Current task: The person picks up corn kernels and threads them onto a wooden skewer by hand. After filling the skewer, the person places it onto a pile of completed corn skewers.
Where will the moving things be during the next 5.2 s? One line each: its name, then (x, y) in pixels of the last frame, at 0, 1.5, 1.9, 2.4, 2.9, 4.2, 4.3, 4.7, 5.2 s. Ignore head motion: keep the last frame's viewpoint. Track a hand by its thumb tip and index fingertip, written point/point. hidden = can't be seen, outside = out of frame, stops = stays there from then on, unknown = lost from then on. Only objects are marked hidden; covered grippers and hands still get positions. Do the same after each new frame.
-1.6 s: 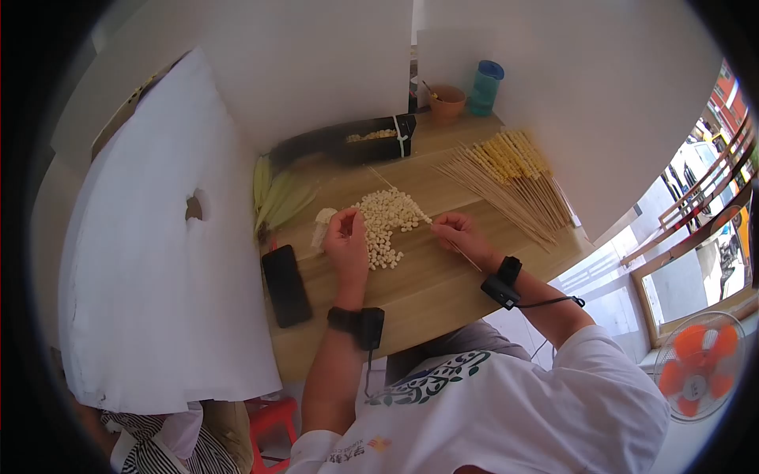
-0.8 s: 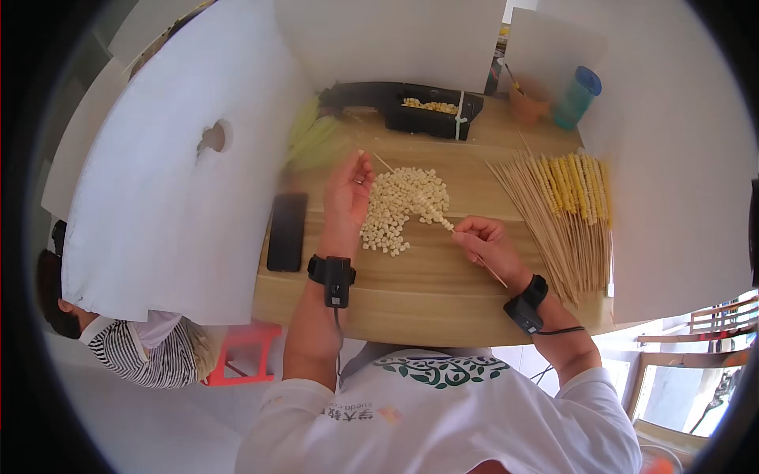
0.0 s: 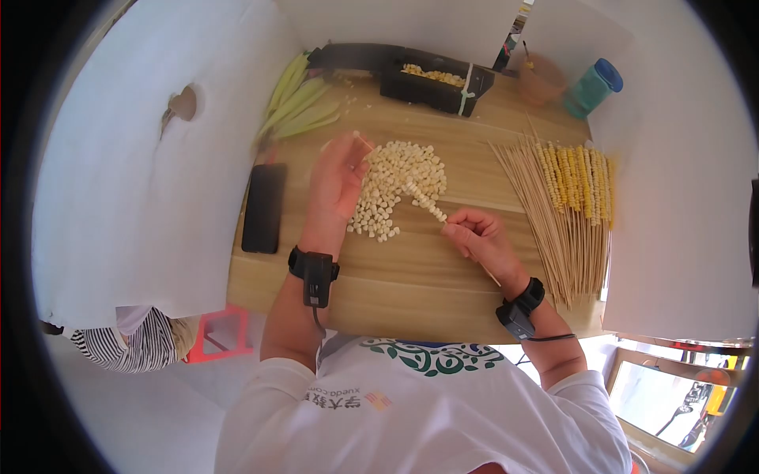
pale corn kernel: (356, 134) (360, 135) (359, 135) (359, 134) hidden (363, 137) (363, 137) (367, 140) (401, 163)

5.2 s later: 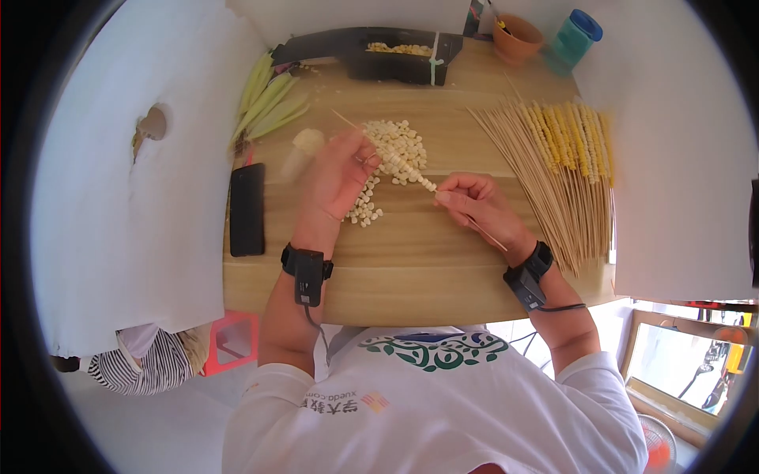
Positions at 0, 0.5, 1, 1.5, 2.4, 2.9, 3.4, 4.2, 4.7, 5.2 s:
wooden skewer with corn kernels: (422, 180) (423, 177) (436, 167) (436, 169) (431, 172) (416, 188) (414, 192) stops
pale corn kernel: (370, 141) (393, 147) hidden hidden hidden hidden hidden hidden hidden hidden
pale corn kernel: hidden hidden hidden hidden (363, 149) (329, 127) (318, 130) (316, 131) (317, 135) (323, 138)
left hand: (352, 132)/(360, 130) (381, 147)/(387, 139) (356, 133)/(361, 125) (392, 175)/(394, 161) (362, 160)/(359, 152) (330, 135)/(326, 121) (322, 136)/(318, 124) (319, 137)/(317, 126) (321, 139)/(319, 131) (321, 143)/(321, 133)
right hand: (443, 196)/(438, 201) (440, 195)/(438, 200) (446, 183)/(443, 189) (446, 181)/(443, 188) (442, 188)/(441, 193) (433, 205)/(432, 209) (432, 207)/(433, 212) stops

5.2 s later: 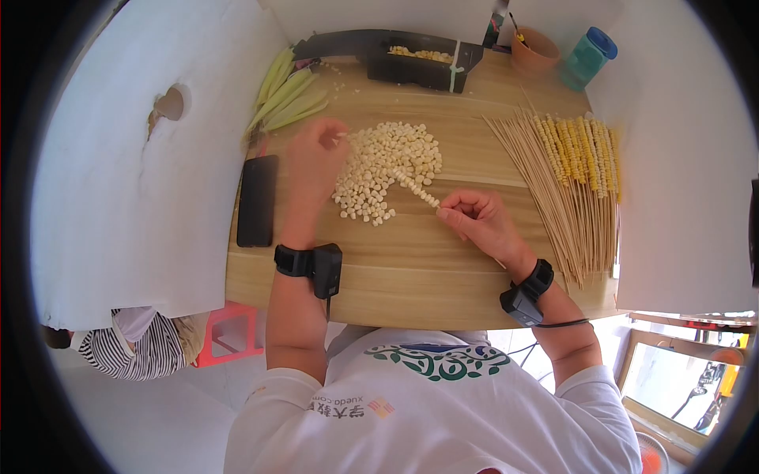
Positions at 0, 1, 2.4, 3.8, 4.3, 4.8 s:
pale corn kernel: (342, 135) (349, 118) (341, 117) (344, 117) stops
left hand: (340, 140)/(340, 130) (341, 132)/(344, 130) (332, 121)/(334, 114) (341, 126)/(338, 116) stops
right hand: (442, 214)/(442, 218) (451, 206)/(449, 208) stops

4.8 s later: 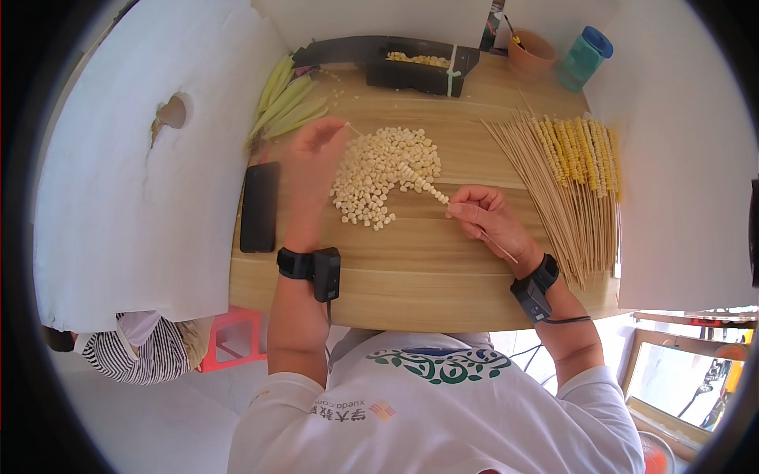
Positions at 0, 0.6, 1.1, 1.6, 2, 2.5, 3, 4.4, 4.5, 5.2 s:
wooden skewer with corn kernels: (435, 193) (439, 189) (444, 183) (442, 181) (439, 184) (439, 186) (447, 179) (431, 196) stops
pale corn kernel: (347, 124) (382, 140) (409, 149) (408, 148) (408, 153) hidden hidden hidden hidden hidden
left hand: (344, 131)/(341, 122) (374, 147)/(374, 137) (398, 159)/(401, 146) (398, 150)/(400, 142) (398, 154)/(400, 144) (401, 155)/(401, 142) (387, 178)/(387, 170) (340, 130)/(339, 122) (341, 131)/(340, 122) (338, 124)/(337, 115)

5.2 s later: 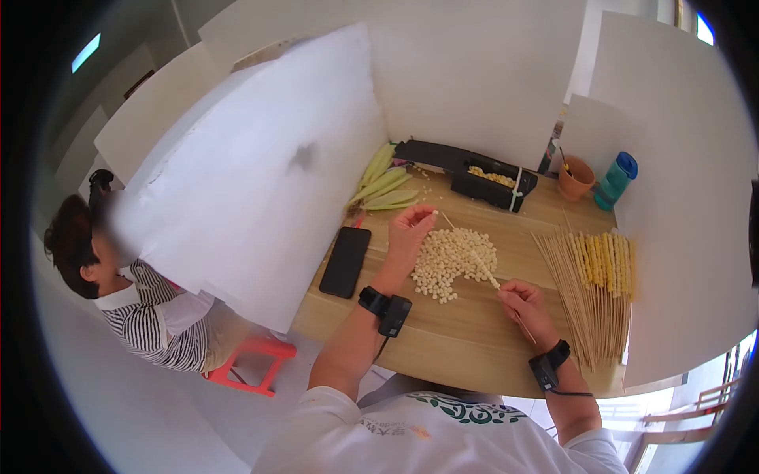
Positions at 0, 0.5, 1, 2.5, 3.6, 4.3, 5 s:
pale corn kernel: (435, 212) (434, 216) (435, 216) (436, 222) (445, 226) (450, 229) hidden
left hand: (435, 217)/(435, 210) (431, 221)/(431, 212) (432, 222)/(432, 214) (431, 226)/(432, 218) (441, 231)/(441, 225) (446, 236)/(446, 228) (434, 275)/(436, 263)

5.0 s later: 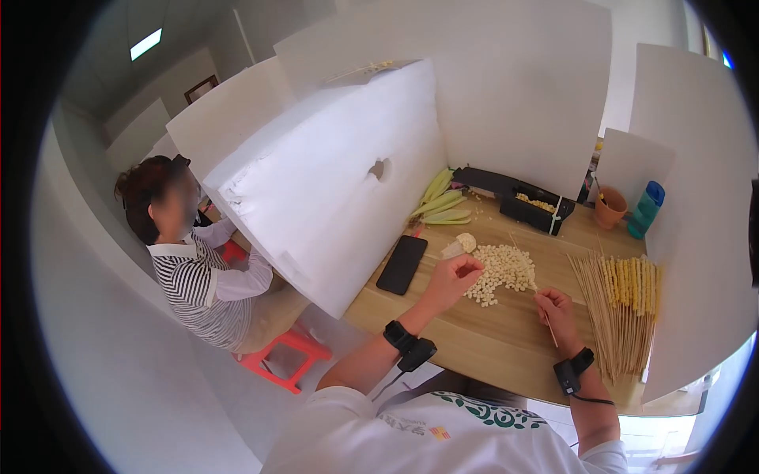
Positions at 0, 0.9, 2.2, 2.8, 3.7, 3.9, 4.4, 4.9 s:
pale corn kernel: hidden hidden hidden (508, 247) (496, 232) stops
left hand: (479, 276)/(482, 266) (496, 279)/(492, 277) (515, 255)/(517, 253) (506, 249)/(507, 247) (493, 236)/(495, 230) stops

